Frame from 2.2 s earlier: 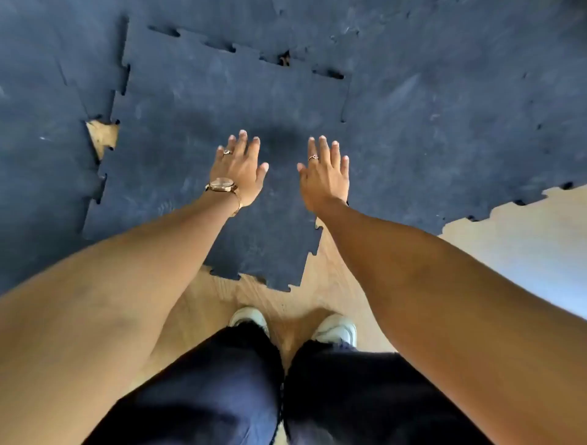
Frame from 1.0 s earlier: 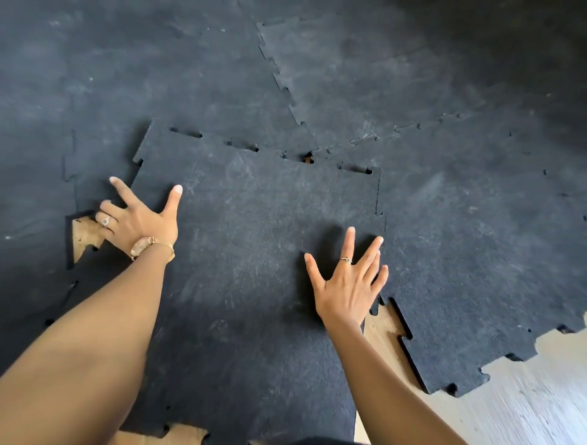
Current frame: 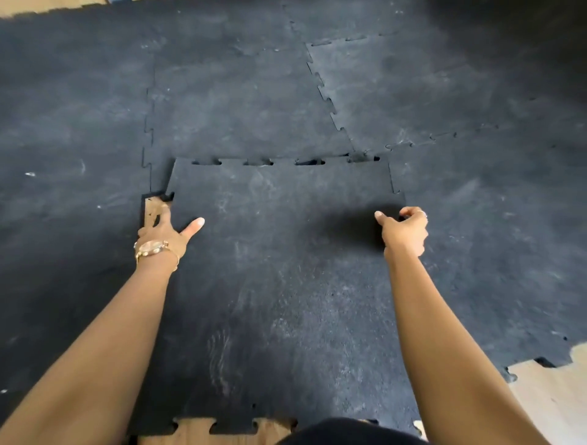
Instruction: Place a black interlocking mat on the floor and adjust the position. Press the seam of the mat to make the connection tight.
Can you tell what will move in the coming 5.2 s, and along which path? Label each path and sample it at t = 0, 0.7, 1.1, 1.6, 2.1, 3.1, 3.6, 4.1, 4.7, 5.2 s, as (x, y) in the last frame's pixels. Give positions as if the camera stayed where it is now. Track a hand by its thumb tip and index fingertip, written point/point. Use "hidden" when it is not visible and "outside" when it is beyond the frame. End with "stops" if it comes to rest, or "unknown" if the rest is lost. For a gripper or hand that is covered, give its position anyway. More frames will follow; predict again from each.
black interlocking floor mat: (278, 273) (261, 276) (269, 269) (270, 269) (271, 273) (279, 283) (280, 279) (265, 274) (270, 260) (272, 263)
left hand: (202, 219)/(165, 208) (182, 237)/(138, 233) (316, 183)/(301, 155) (325, 203)/(280, 174) (318, 209)/(273, 172) (170, 240)/(132, 244) (180, 236)/(150, 227) (322, 191)/(312, 164) (333, 181)/(323, 159) (336, 186)/(323, 161)
right hand: (379, 213)/(400, 214) (361, 197)/(374, 199) (362, 203)/(383, 196) (363, 204)/(383, 189) (360, 207)/(371, 198) (247, 256)/(255, 230) (250, 244)/(259, 219) (354, 207)/(378, 189) (350, 200)/(372, 181) (345, 199)/(371, 179)

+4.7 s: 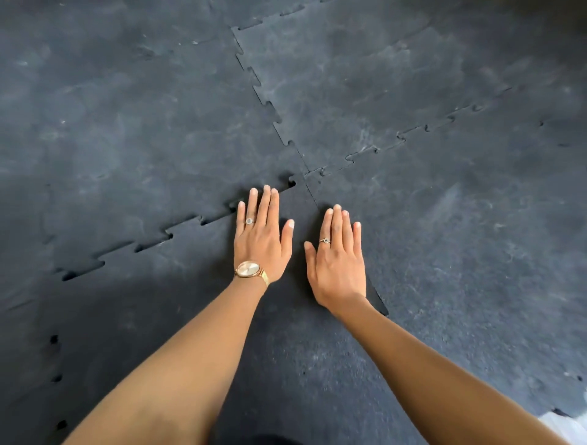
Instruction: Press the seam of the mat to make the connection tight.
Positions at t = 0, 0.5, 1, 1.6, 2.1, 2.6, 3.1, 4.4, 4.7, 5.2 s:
left hand: (287, 221)/(270, 193) (290, 229)/(271, 196) (262, 221)/(233, 198) (254, 226)/(226, 196) (255, 226)/(227, 195) (254, 226)/(226, 195) (255, 226)/(229, 197) (257, 228)/(229, 197) (253, 228)/(228, 197) (308, 256)/(289, 226)
right hand: (310, 242)/(334, 213) (304, 246)/(332, 213) (295, 173)/(308, 139) (304, 177)/(312, 142) (302, 159)/(321, 129) (258, 158)/(279, 126) (251, 128)/(268, 97) (325, 215)/(340, 252) (316, 216)/(334, 250) (340, 265)/(355, 306)

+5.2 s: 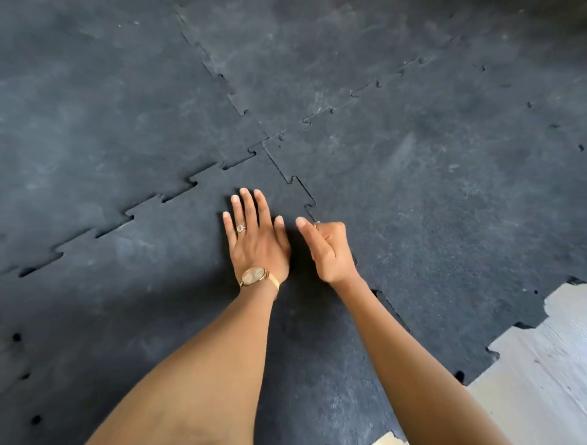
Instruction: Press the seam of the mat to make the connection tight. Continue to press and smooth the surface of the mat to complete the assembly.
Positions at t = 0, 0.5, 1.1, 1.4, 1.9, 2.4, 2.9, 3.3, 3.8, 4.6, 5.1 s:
left hand: (274, 217)/(252, 191) (274, 218)/(251, 193) (275, 220)/(253, 194) (277, 220)/(254, 193) (277, 219)/(254, 192) (276, 220)/(253, 193) (276, 220)/(252, 193) (266, 214)/(251, 194) (242, 142)/(217, 115) (225, 128)/(198, 100) (228, 150)/(202, 121)
right hand: (302, 215)/(322, 254) (305, 172)/(335, 220) (330, 235)/(361, 278) (341, 260)/(363, 305) (359, 298)/(378, 342) (348, 351)/(375, 293) (345, 373)/(368, 306) (299, 244)/(320, 210) (257, 215)/(295, 189) (262, 214)/(297, 191) (264, 213)/(298, 189)

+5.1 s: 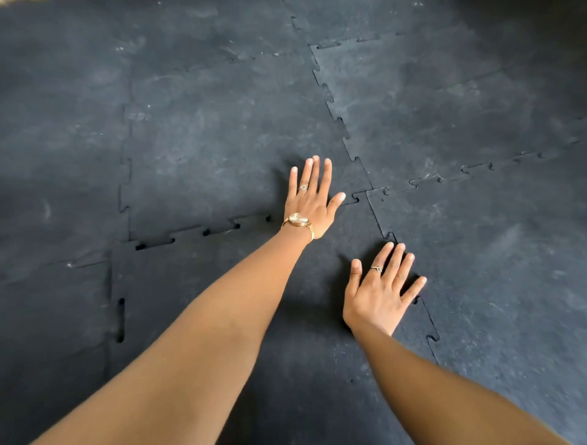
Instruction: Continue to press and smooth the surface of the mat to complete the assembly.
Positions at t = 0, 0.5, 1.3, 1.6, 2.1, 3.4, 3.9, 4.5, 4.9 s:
left hand: (339, 191)/(324, 160) (276, 198)/(255, 171) (291, 184)/(277, 152) (260, 174)/(240, 153) (222, 200)/(196, 175) (191, 211)/(165, 191) (182, 207)/(168, 190) (155, 232)/(130, 212) (153, 268)/(125, 244)
right hand: (361, 262)/(395, 248) (364, 261)/(399, 250) (301, 254)/(336, 239) (300, 255)/(334, 239) (300, 256)/(335, 238) (250, 268)/(287, 255) (205, 279)/(239, 258) (199, 279)/(233, 255) (201, 280)/(229, 255)

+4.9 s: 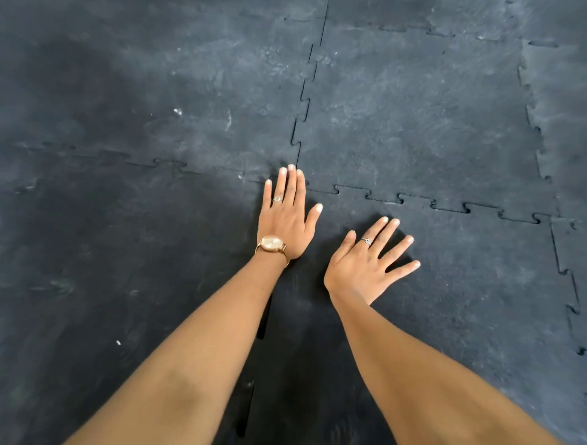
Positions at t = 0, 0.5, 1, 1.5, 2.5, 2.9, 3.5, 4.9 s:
left hand: (315, 206)/(296, 174) (304, 248)/(281, 215) (306, 283)/(278, 242) (305, 334)/(278, 291) (299, 374)/(260, 328) (283, 391)/(250, 343) (278, 410)/(241, 365) (340, 245)/(341, 199)
right hand: (355, 235)/(387, 223) (354, 236)/(386, 224) (355, 235)/(387, 223) (354, 236)/(387, 223) (333, 296)/(358, 269) stops

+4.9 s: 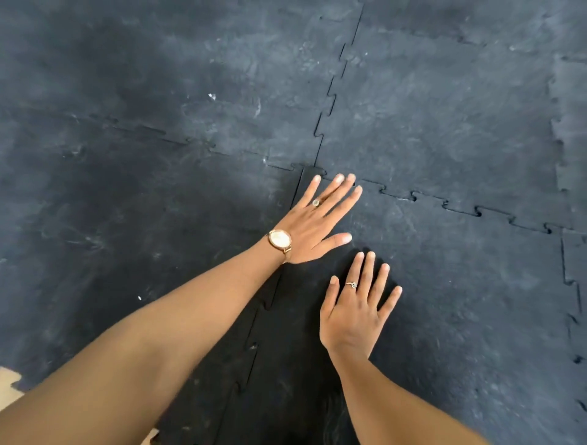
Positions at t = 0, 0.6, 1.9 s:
left hand: (349, 232)/(355, 189) (379, 122)/(356, 89) (295, 293)/(281, 257)

